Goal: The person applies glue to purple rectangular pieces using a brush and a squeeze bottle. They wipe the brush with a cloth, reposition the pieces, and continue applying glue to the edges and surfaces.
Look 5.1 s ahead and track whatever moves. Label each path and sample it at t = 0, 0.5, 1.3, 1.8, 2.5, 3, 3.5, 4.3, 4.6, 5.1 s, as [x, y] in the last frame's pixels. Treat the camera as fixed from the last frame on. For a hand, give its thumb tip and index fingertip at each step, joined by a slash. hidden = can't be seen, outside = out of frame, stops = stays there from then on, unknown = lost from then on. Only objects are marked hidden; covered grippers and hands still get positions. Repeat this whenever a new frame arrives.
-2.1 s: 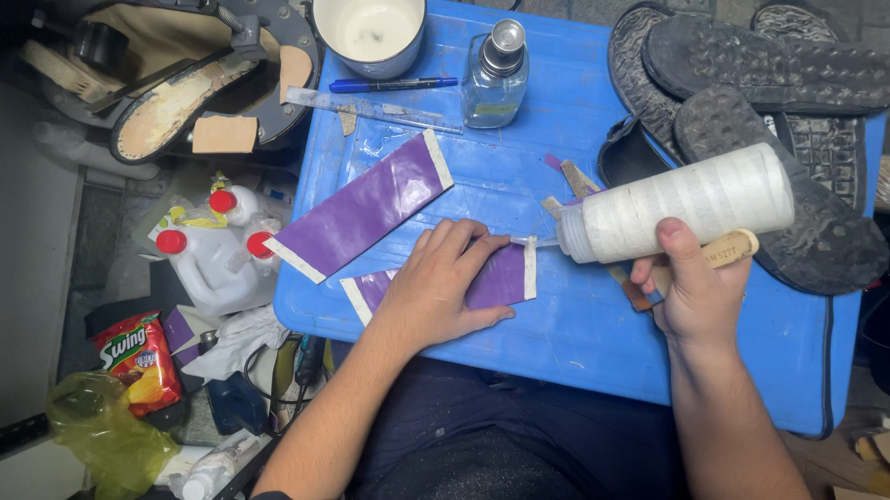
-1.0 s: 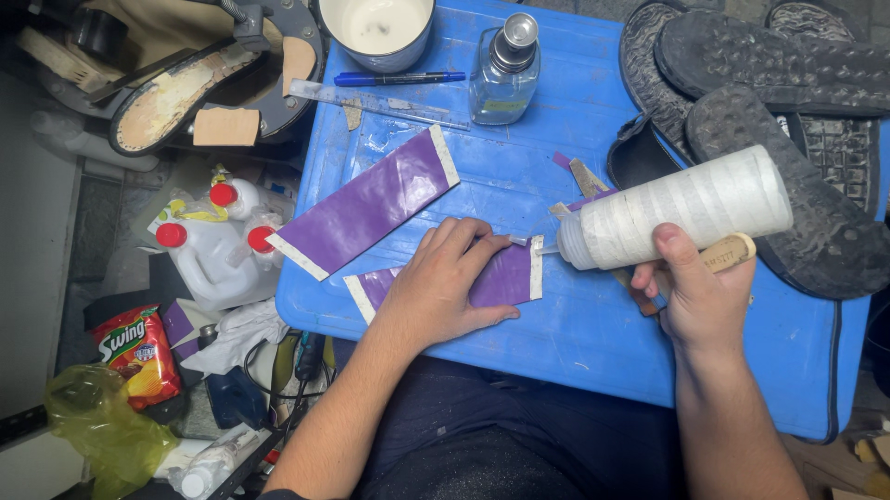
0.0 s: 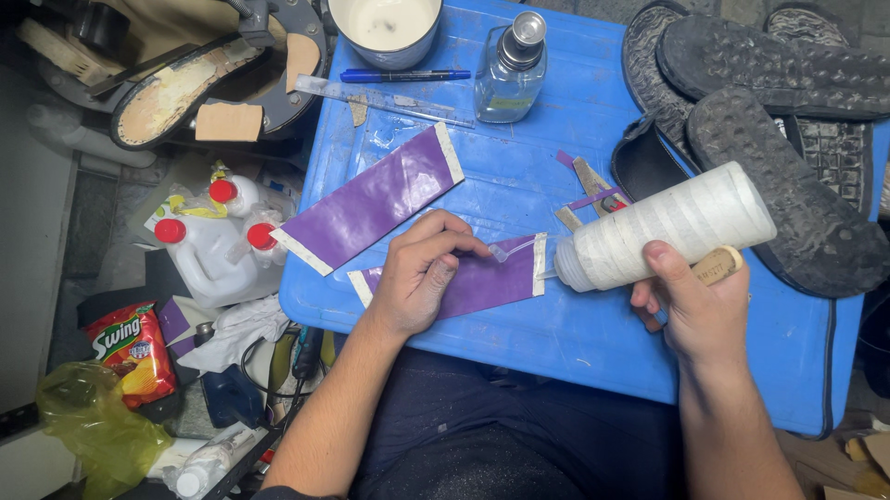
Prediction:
white plastic squeeze bottle: [665, 228] [696, 230] [639, 205] [580, 110] stops
wooden-handled brush with orange bristles: [698, 275] [704, 295] [609, 306] [565, 222] [597, 297] [579, 306] [574, 307] [573, 310] [574, 309] [581, 302]
purple rectangular piece with white ends: [456, 279] [455, 281] [433, 287] [427, 288] [437, 290] stops
left hand: [456, 260]/[485, 252] [472, 270]/[490, 245] [487, 322]/[490, 244] [481, 325]/[490, 251] [500, 322]/[498, 248] stops
right hand: [656, 244]/[648, 248] [697, 247]/[682, 239] [705, 187]/[624, 179] [613, 134]/[531, 150] [569, 290]/[573, 269] [566, 307]/[553, 275] [566, 306]/[553, 278] [563, 313]/[549, 284] [568, 313]/[553, 288] [567, 306]/[558, 279]

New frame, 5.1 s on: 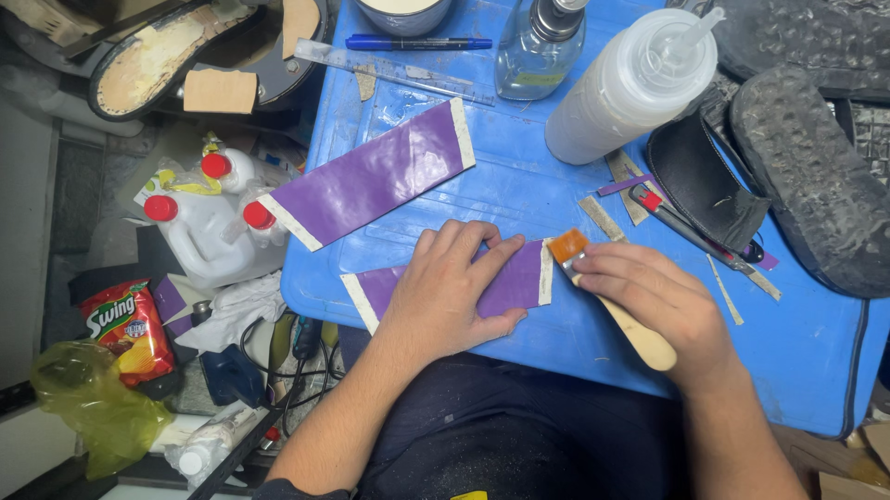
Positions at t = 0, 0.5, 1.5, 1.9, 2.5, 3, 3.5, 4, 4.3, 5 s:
wooden-handled brush with orange bristles: [612, 303] [610, 320] [618, 337] [611, 336] [608, 345] [622, 340] [589, 300] [607, 288] [646, 203] [603, 234]
right hand: [596, 306]/[586, 277] [597, 320]/[581, 292] [602, 341]/[580, 314] [604, 344]/[580, 317] [605, 355]/[580, 326] [608, 340]/[586, 312] [578, 304]/[566, 269] [590, 278]/[585, 256] [616, 227]/[635, 201] [583, 248]/[592, 230]

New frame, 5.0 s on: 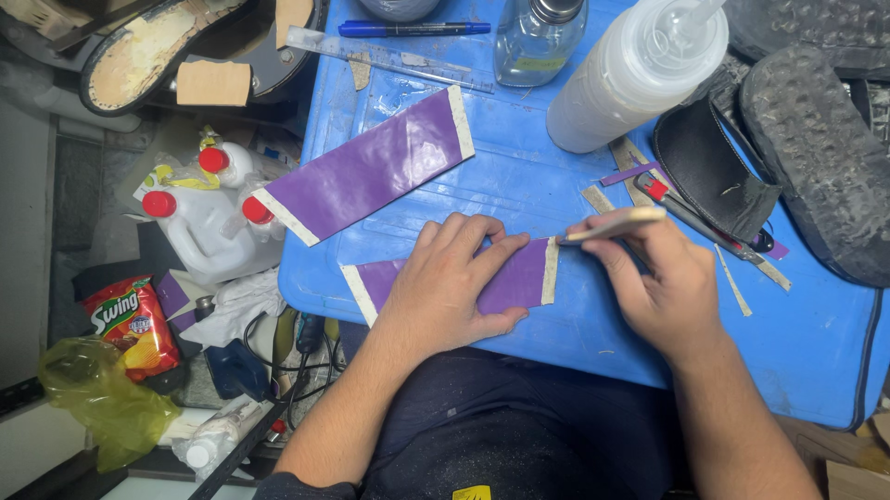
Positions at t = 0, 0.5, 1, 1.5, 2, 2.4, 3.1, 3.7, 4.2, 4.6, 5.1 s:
white plastic squeeze bottle: [636, 71] [636, 71] [636, 71] [636, 71] [636, 71] [636, 71] [636, 71] [636, 71] [636, 71] [636, 71] [676, 218]
wooden-handled brush with orange bristles: [609, 226] [609, 316] [592, 340] [590, 354] [597, 309] [589, 368] [704, 277] [720, 266] [713, 268] [710, 284] [650, 274]
purple rectangular piece with white ends: [451, 279] [452, 279] [452, 278] [453, 278] [451, 277] [451, 278] [440, 244] [422, 260] [447, 281] [440, 291] [440, 291]
left hand: [519, 320]/[524, 239] [519, 318]/[525, 236] [521, 318]/[526, 237] [521, 318]/[524, 236] [521, 318]/[524, 236] [520, 318]/[524, 236] [438, 230]/[402, 215] [508, 409]/[472, 387] [496, 318]/[507, 250] [678, 133]/outside [656, 314]/[629, 175]
right hand: [588, 241]/[597, 222] [587, 317]/[583, 291] [584, 341]/[572, 311] [582, 354]/[572, 326] [585, 308]/[580, 279] [586, 365]/[572, 337] [670, 278]/[694, 268] [692, 262]/[713, 260] [710, 260]/[708, 262] [703, 282]/[694, 269] [735, 222]/[643, 176]

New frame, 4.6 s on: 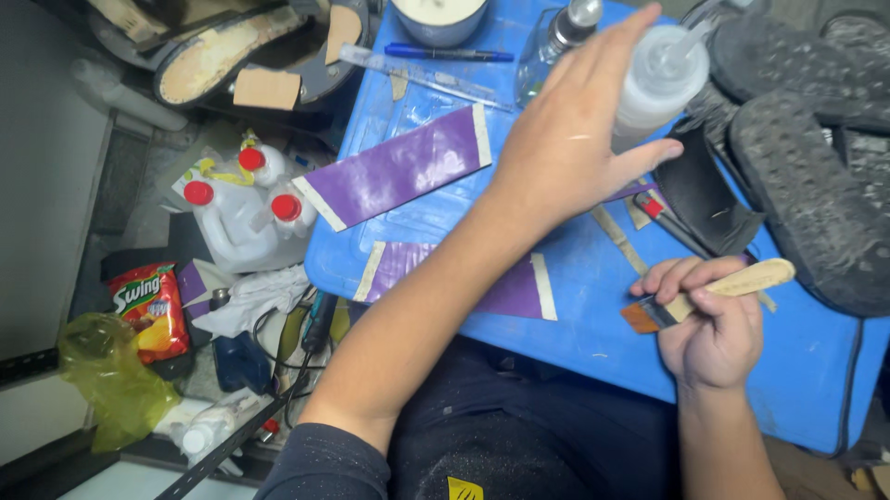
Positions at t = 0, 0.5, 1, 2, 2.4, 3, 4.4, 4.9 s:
white plastic squeeze bottle: [651, 86] [672, 215] [731, 162] [683, 131] [687, 137] [694, 151] [735, 161] [653, 63]
wooden-handled brush with orange bristles: [706, 294] [651, 281] [732, 229] [691, 196] [695, 199] [712, 207] [736, 232] [624, 174]
purple rectangular piece with white ends: [456, 279] [456, 279] [473, 243] [471, 222] [470, 222] [471, 221] [465, 228] [455, 239]
left hand: [677, 150]/[652, 5] [654, 297]/[633, 177] [524, 279]/[513, 202] [525, 270]/[521, 187] [526, 271]/[520, 188] [528, 272]/[520, 189] [518, 276]/[513, 196] [513, 287]/[513, 208]
right hand: [700, 293]/[692, 281] [727, 236]/[648, 194] [723, 187]/[685, 173] [645, 159]/[667, 142] [645, 167]/[668, 149] [655, 184]/[676, 162] [727, 184]/[700, 174] [700, 69]/[610, 70]

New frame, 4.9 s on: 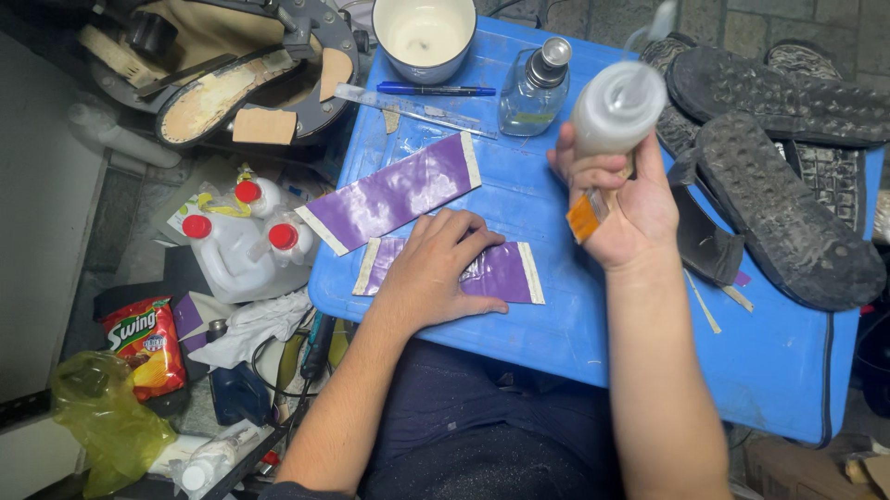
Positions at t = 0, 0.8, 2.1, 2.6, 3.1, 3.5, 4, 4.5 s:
wooden-handled brush with orange bristles: [598, 204] [623, 241] [587, 269] [589, 269] [596, 269] [587, 269] [588, 276] [583, 288]
right hand: [656, 112]/[579, 114] [616, 243]/[592, 225] [574, 281]/[559, 259] [583, 284]/[569, 263] [582, 280]/[567, 261] [579, 284]/[562, 265] [584, 293]/[565, 270] [582, 306]/[562, 280]

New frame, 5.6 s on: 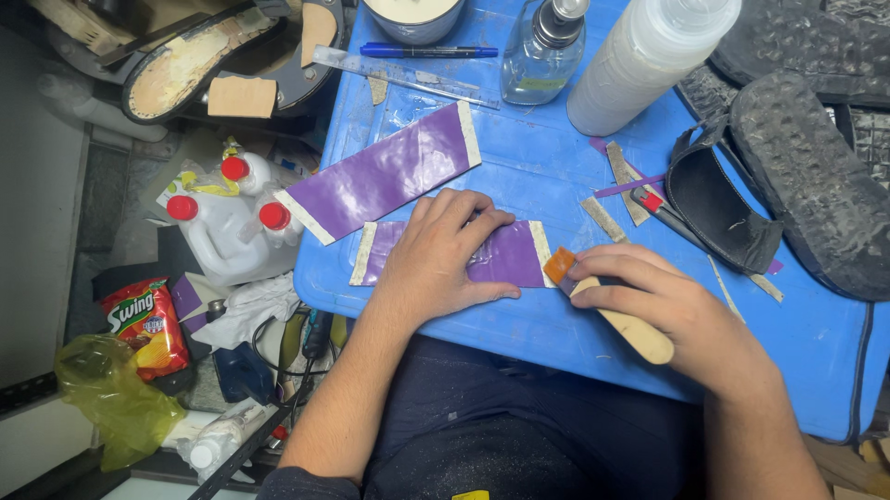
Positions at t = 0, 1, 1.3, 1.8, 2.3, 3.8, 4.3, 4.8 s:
wooden-handled brush with orange bristles: [608, 306] [629, 292] [637, 284] [635, 253] [627, 237] [609, 261] [612, 296] [600, 297]
right hand: [605, 329]/[581, 301] [608, 304]/[611, 298] [610, 295]/[613, 292] [604, 266]/[609, 264] [597, 243]/[603, 241] [576, 268]/[588, 255] [583, 303]/[590, 291] [573, 306]/[574, 286]

